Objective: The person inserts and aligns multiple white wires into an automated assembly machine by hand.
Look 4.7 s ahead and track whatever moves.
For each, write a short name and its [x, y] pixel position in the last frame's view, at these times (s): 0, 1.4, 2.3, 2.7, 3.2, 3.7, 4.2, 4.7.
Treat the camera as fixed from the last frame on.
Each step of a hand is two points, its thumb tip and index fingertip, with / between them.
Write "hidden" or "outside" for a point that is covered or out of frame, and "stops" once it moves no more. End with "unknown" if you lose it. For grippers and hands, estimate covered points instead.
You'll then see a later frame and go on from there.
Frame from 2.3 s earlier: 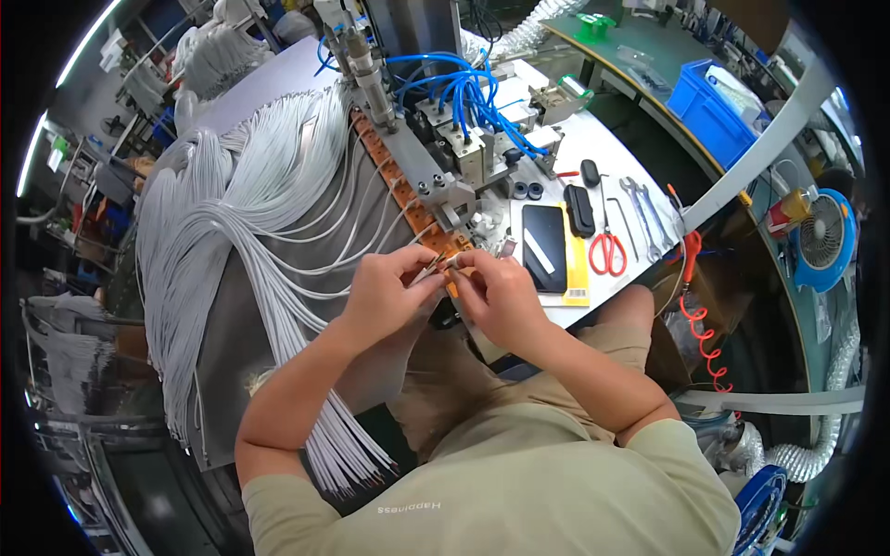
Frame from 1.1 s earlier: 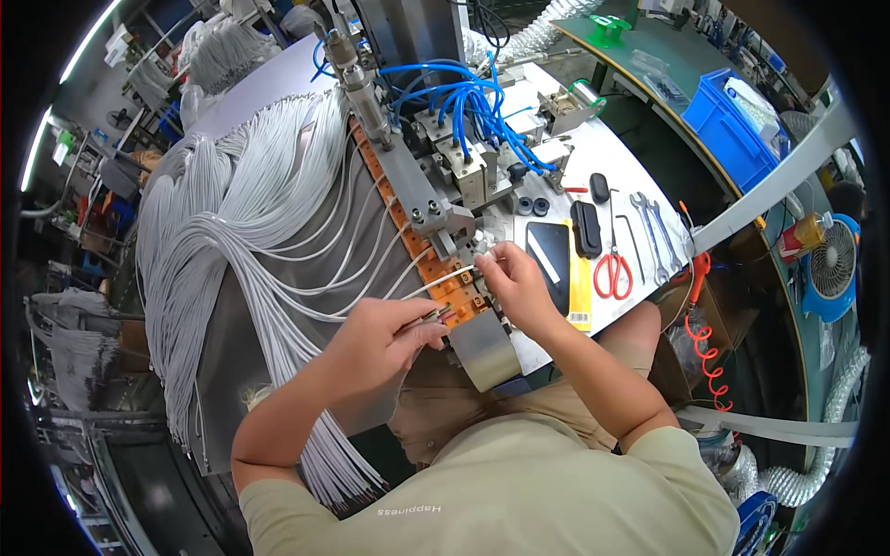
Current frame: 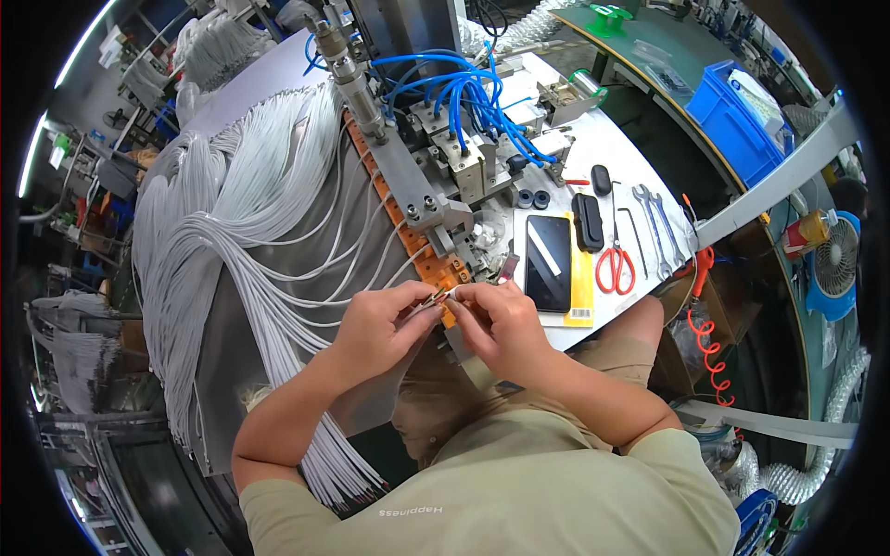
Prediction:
white wire: hidden [444, 278] [403, 266] hidden hidden hidden hidden hidden
left hand: [433, 312]/[436, 298] [427, 307]/[428, 291] [428, 311]/[430, 300] [427, 322]/[440, 317] [436, 328]/[446, 309] [431, 311]/[434, 295] [431, 315]/[433, 298] [430, 320]/[434, 314]
right hand: [455, 307]/[459, 299] [474, 255]/[481, 263] [448, 304]/[451, 298] [446, 311]/[453, 298] [473, 254]/[483, 265] [468, 254]/[477, 263] [452, 308]/[455, 298] [449, 309]/[455, 300]

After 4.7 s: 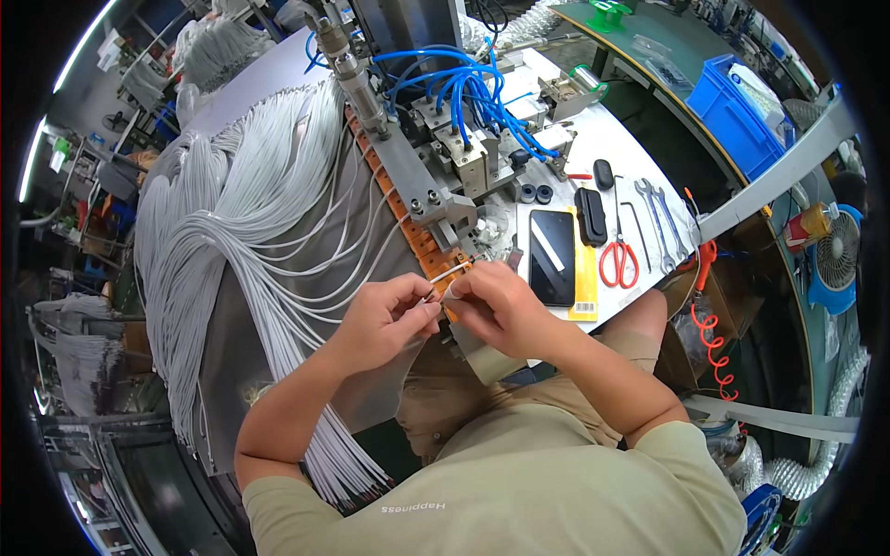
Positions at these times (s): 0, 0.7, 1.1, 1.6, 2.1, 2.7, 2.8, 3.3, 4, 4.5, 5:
bunch of white wires: [421, 300] [426, 304] [425, 297] [441, 288] hidden hidden hidden hidden hidden hidden hidden
white wire: hidden hidden hidden hidden hidden hidden hidden hidden [455, 288] [457, 294] [418, 289]
left hand: [436, 314]/[440, 308] [433, 306]/[438, 288] [430, 309]/[435, 295] [438, 302]/[443, 291] [435, 314]/[443, 308] [423, 306]/[427, 290] [425, 302]/[428, 288] [433, 303]/[439, 288] [441, 305]/[444, 290] [444, 312]/[452, 298] [266, 346]/[272, 347]
right hand: [454, 303]/[460, 294] [470, 251]/[480, 259] [492, 269]/[498, 272] [463, 295]/[464, 289] [459, 313]/[461, 298] [469, 256]/[481, 261] [472, 247]/[482, 256] [492, 253]/[497, 262] [462, 304]/[464, 296] [465, 305]/[471, 291] [482, 248]/[496, 253]

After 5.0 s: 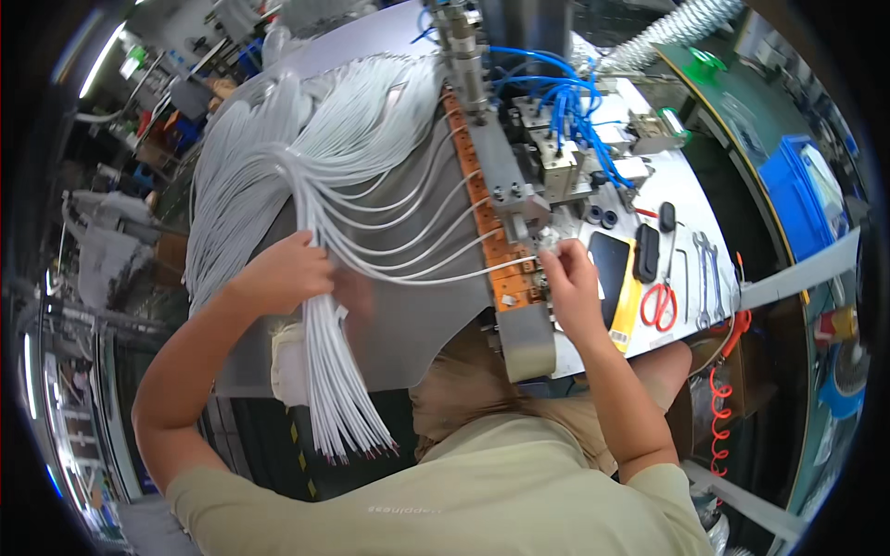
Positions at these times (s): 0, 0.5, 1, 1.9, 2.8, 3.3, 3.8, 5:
bunch of white wires: [318, 278] [442, 385] [473, 281] [482, 281] [474, 281] [464, 273] [485, 300] [476, 279]
white wire: [473, 274] [470, 278] [505, 266] [505, 266] [477, 242] hidden hidden hidden
white wire: hidden hidden hidden hidden hidden [488, 283] [511, 266] [478, 243]
left hand: [309, 287]/[315, 290] [422, 366]/[440, 357] [478, 299]/[490, 280] [469, 286]/[480, 270] [491, 291]/[491, 275] [480, 283]/[486, 268] [476, 312]/[493, 289] [492, 288]/[485, 285]
right hand: [542, 252]/[554, 261] [528, 247]/[535, 257] [533, 254]/[539, 260] [538, 250]/[538, 261] [508, 291]/[510, 283] [519, 273]/[532, 269] [532, 253]/[540, 260] [507, 288]/[510, 282]

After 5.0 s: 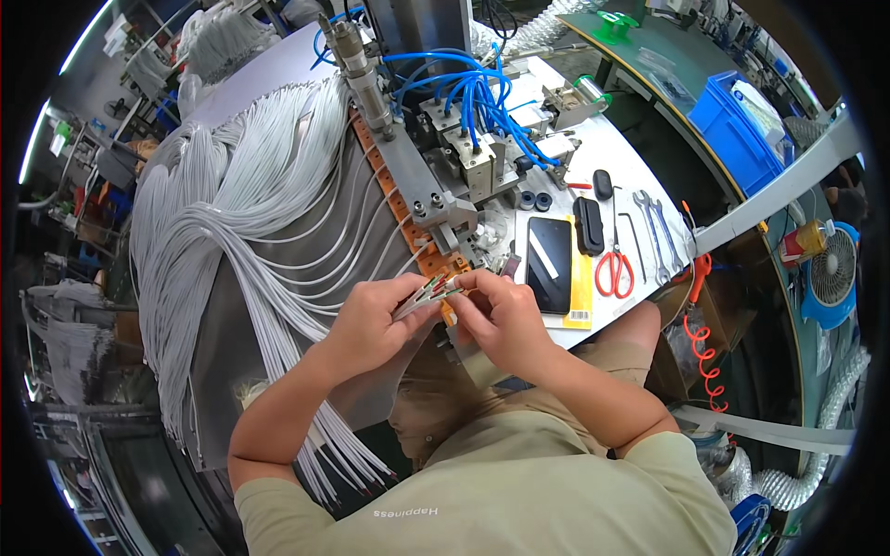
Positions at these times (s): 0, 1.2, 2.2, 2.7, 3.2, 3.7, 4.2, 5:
bunch of white wires: [417, 299] [433, 312] [412, 292] [420, 302] [396, 296] [433, 320] [412, 290] [414, 297]
white wire: hidden hidden hidden hidden [430, 300] [449, 276] [415, 258] hidden
left hand: [436, 304]/[428, 302] [420, 332]/[431, 303] [438, 314]/[443, 303] [439, 310]/[441, 302] [419, 295]/[413, 277] [431, 328]/[440, 306] [426, 306]/[427, 295] [429, 304]/[430, 289]
right hand: [450, 300]/[452, 292] [476, 251]/[480, 261] [471, 304]/[480, 299] [452, 308]/[460, 296] [461, 274]/[477, 268] [470, 253]/[480, 261] [477, 286]/[484, 289] [449, 300]/[447, 291]

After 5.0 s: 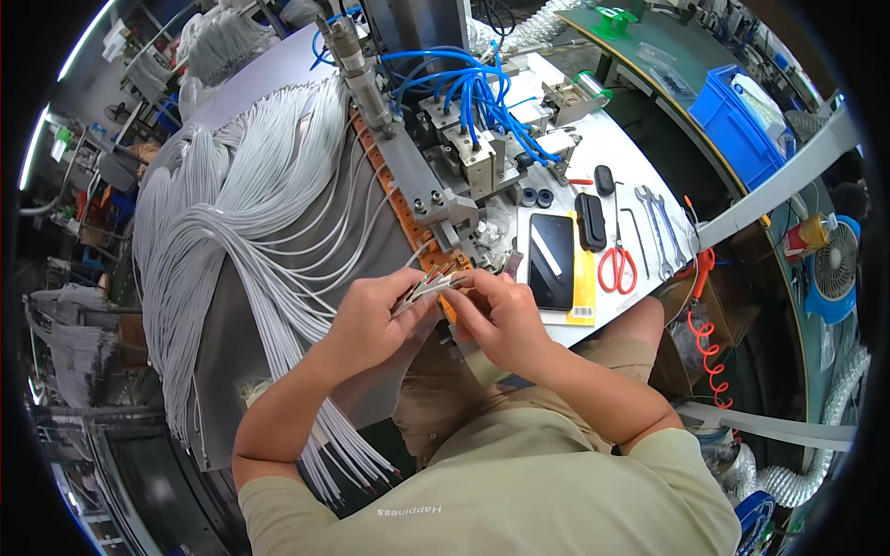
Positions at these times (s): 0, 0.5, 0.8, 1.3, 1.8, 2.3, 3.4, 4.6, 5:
bunch of white wires: [416, 295] [413, 297] [420, 311] [429, 297] [389, 274] [438, 397] [419, 301] [415, 288] [420, 297]
white wire: hidden [438, 295] [454, 271] [422, 250] [419, 252] hidden hidden hidden hidden
left hand: [431, 301]/[431, 286] [428, 308]/[434, 301] [422, 315]/[427, 295] [417, 315]/[422, 300] [400, 282]/[399, 263] [429, 378]/[447, 362] [435, 312]/[442, 303] [431, 300]/[437, 290] [438, 305]/[439, 292]
right hand: [450, 297]/[449, 288] [451, 302]/[454, 293] [477, 256]/[486, 257] [479, 248]/[485, 259] [463, 226]/[478, 237] [491, 250]/[500, 261] [455, 308]/[462, 295] [471, 299]/[478, 295] [457, 297]/[459, 292]

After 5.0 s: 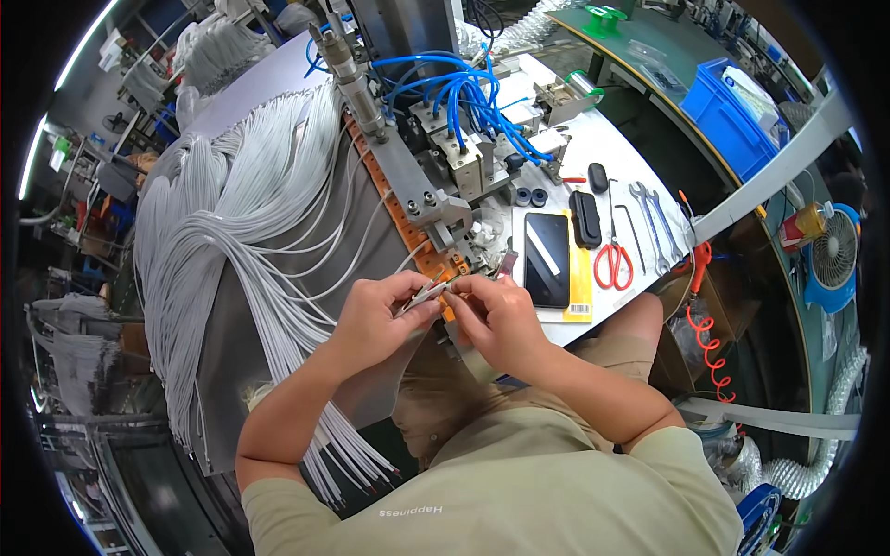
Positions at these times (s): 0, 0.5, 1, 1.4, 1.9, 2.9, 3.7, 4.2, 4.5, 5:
bunch of white wires: [417, 297] [416, 300] [431, 308] [419, 299] [416, 295] [387, 303] [412, 292] [409, 292] [405, 292] [400, 291]
white wire: hidden hidden [443, 272] [422, 259] [422, 259] hidden hidden hidden hidden hidden
left hand: [435, 305]/[436, 293] [430, 308]/[438, 298] [435, 323]/[443, 305] [432, 305]/[434, 287] [430, 303]/[428, 290] [408, 300]/[411, 278] [424, 300]/[420, 287] [421, 297]/[423, 285] [423, 300]/[429, 284] [421, 308]/[424, 300]
right hand: [454, 297]/[455, 292] [449, 301]/[456, 294] [465, 248]/[474, 255] [484, 246]/[488, 256] [450, 303]/[453, 296] [461, 266]/[472, 263] [480, 253]/[486, 257] [445, 297]/[447, 282] [443, 291]/[445, 279] [442, 300]/[448, 287]

